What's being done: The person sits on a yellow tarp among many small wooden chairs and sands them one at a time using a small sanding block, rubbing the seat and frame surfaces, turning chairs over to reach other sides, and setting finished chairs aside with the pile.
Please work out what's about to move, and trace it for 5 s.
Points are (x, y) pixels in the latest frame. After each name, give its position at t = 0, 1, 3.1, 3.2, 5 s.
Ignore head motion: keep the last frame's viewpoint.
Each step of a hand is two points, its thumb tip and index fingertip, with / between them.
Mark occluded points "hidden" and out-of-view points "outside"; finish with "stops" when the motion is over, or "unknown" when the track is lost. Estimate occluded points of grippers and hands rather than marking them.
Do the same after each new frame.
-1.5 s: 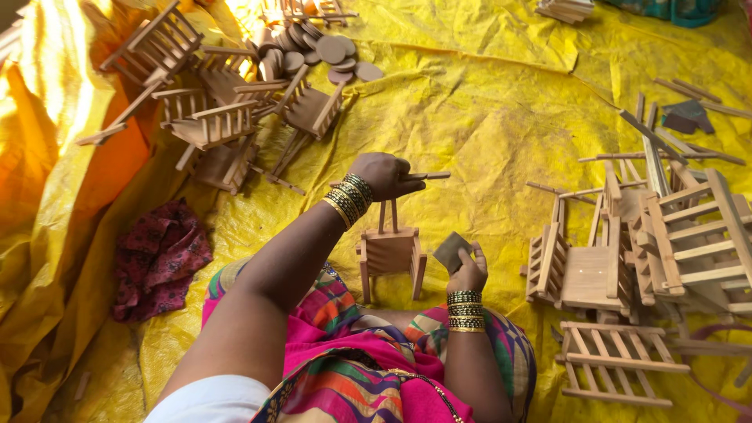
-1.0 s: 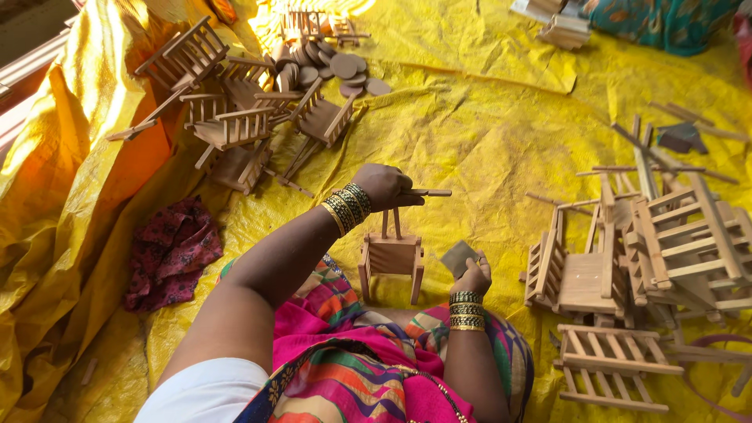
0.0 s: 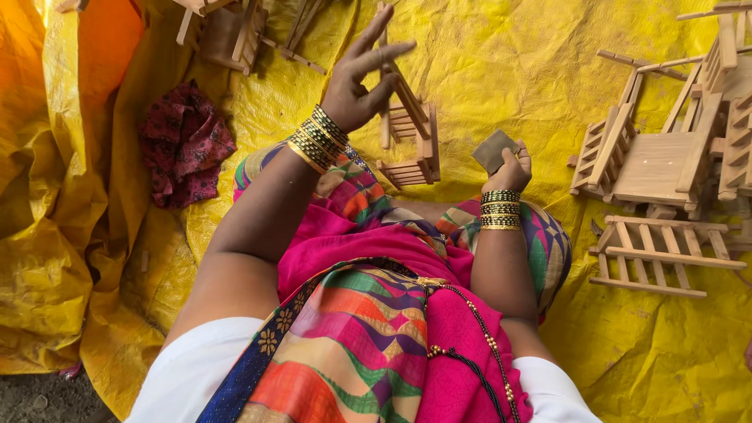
small wooden chair-like cart with T-shaped handle: (411, 132) (397, 138) (394, 137) (395, 140) (394, 147)
small gray sandpaper piece: (495, 152) (422, 135) (405, 172) (399, 175) (423, 158)
left hand: (389, 79)/(406, 45) (390, 69)/outside (419, 38)/(418, 2) (417, 41)/outside (421, 44)/(405, 34)
right hand: (507, 150)/(519, 139) (429, 151)/(420, 146) (414, 167)/(407, 167) (403, 173)/(397, 173) (431, 155)/(423, 157)

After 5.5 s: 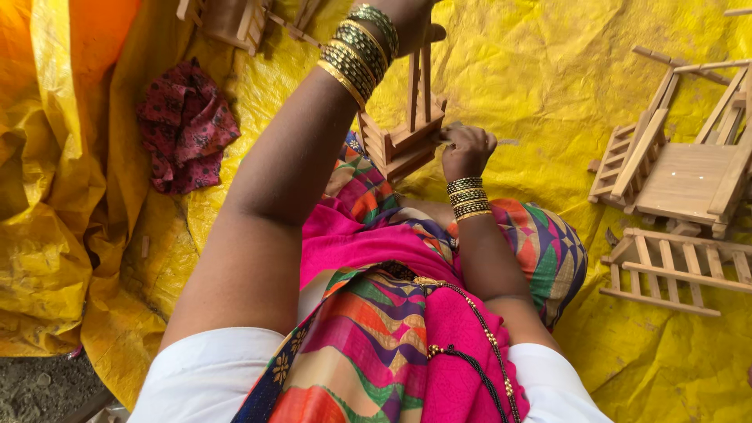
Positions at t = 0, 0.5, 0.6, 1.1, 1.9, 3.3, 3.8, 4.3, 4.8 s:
small wooden chair-like cart with T-shaped handle: (404, 136) (403, 134) (405, 136) (410, 133) (409, 132) (453, 109) (431, 116) (433, 117) (441, 117)
small gray sandpaper piece: (442, 139) (423, 153) (408, 168) (403, 164) (455, 128) (522, 124) (518, 122) (462, 127) (477, 129)
right hand: (446, 142)/(442, 140) (436, 148)/(434, 145) (427, 156)/(426, 151) (421, 157)/(415, 156) (459, 123)/(454, 124) (522, 132)/(521, 129) (518, 129)/(516, 126) (472, 129)/(477, 109) (474, 144)/(493, 118)

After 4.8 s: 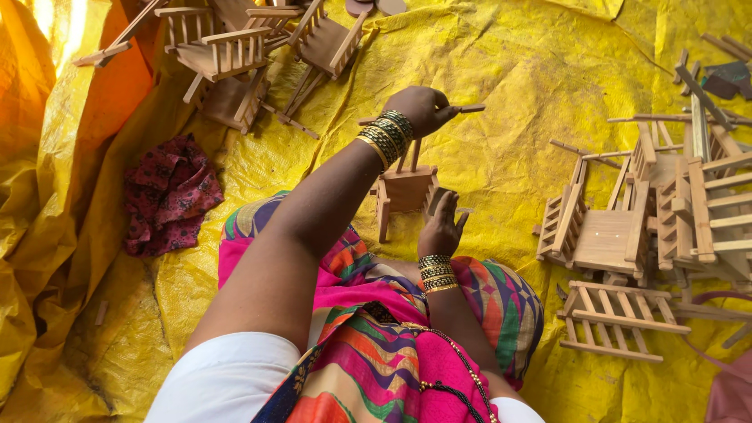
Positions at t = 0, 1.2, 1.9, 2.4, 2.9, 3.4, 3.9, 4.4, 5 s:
small wooden chair-like cart with T-shaped handle: (407, 188) (422, 183) (422, 190) (425, 190) (429, 190) (415, 186) (412, 183) (411, 184) (429, 195)
small gray sandpaper piece: (438, 201) (412, 199) (410, 213) (408, 223) (413, 216) (411, 198) (408, 199) (427, 202) (434, 211)
left hand: (458, 111)/(444, 115) (475, 110)/(461, 116) (478, 109)/(463, 118) unknown
right hand: (436, 214)/(451, 192) (422, 213)/(415, 190) (404, 250)/(410, 234) (412, 223)/(413, 217) (417, 224)/(422, 222) (422, 201)/(424, 198) (412, 197)/(415, 194) (430, 204)/(437, 199) (436, 215)/(445, 213)

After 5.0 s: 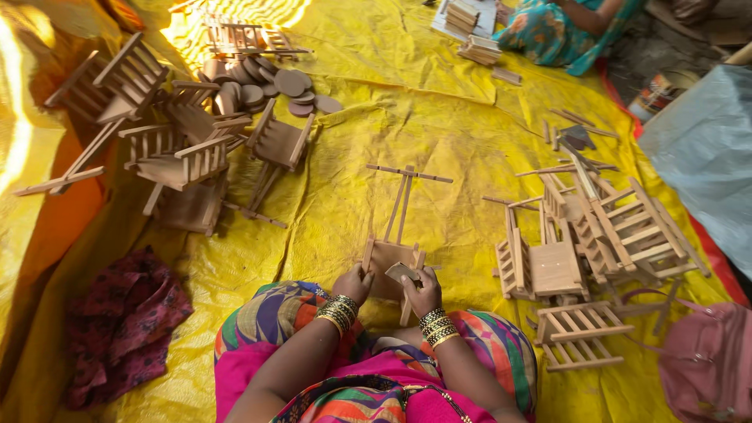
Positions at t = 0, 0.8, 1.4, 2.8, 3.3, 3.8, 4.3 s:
small wooden chair-like cart with T-shaped handle: (392, 260) (408, 271) (410, 267) (394, 273) (397, 270) stops
small gray sandpaper piece: (401, 274) (422, 272) (425, 276) (384, 293) (388, 285) (393, 285) (395, 286)
left hand: (377, 271)/(367, 271) (393, 269)/(386, 248) (404, 284)/(390, 265) (377, 306)/(365, 283) (381, 295)/(369, 272) (381, 298)/(381, 271) (383, 299)/(371, 270)
right hand: (404, 276)/(410, 273) (420, 273)/(430, 267) (423, 277)/(430, 273) (382, 304)/(382, 294) (383, 302)/(382, 283) (382, 301)/(393, 278) (394, 299)/(394, 279)

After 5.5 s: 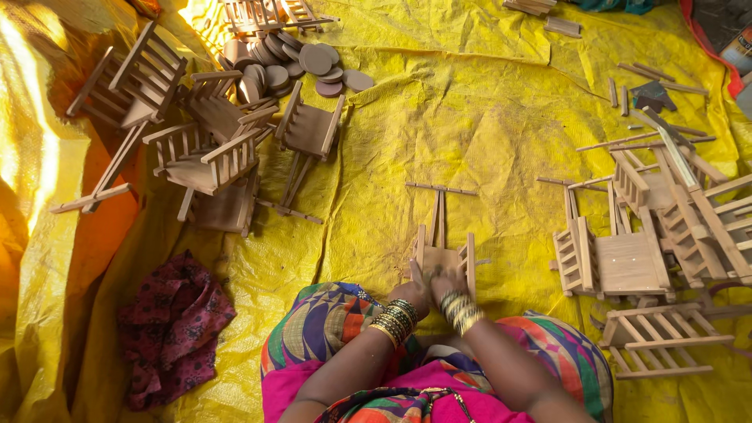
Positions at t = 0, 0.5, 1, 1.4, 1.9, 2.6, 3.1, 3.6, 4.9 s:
small gray sandpaper piece: (438, 271) (436, 249) (440, 262) (436, 259) (423, 254) (429, 259) (433, 263) (438, 267) (447, 260)
left hand: (424, 297)/(414, 258) (421, 300)/(408, 259) (427, 300)/(412, 261) (423, 297)/(409, 260) (410, 301)/(397, 262) (413, 300)/(401, 263) (422, 307)/(410, 269) (420, 317)/(407, 275) (452, 296)/(421, 257)
right hand: (431, 282)/(426, 261) (430, 256)/(428, 244) (423, 274)/(431, 258) (428, 263)/(427, 248) (422, 264)/(425, 246) (428, 263)/(432, 247) (426, 301)/(430, 283) (431, 276)/(431, 256) (423, 259)/(438, 261)

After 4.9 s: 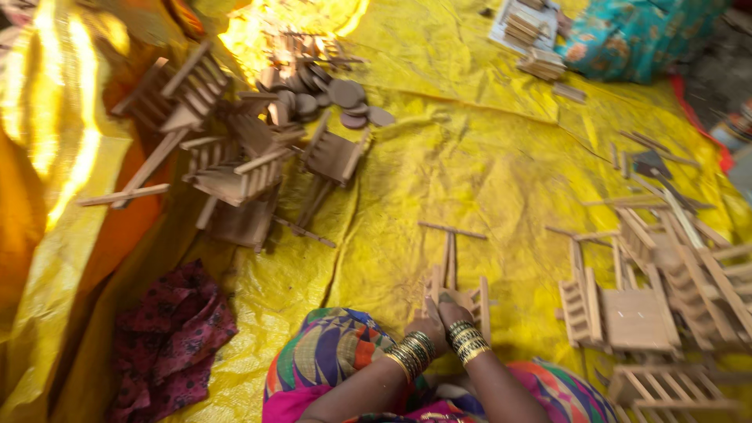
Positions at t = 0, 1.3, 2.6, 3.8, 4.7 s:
small gray sandpaper piece: (448, 300) hidden hidden (435, 319) (440, 302)
left hand: (451, 338)/(422, 294) (437, 294)/(410, 276) (433, 322)/(411, 287) (431, 316)/(419, 288) (430, 326)/(412, 289)
right hand: (424, 296)/(438, 300) (425, 327)/(431, 297) (422, 327)/(433, 293) (425, 335)/(433, 308) (432, 311)/(442, 292)

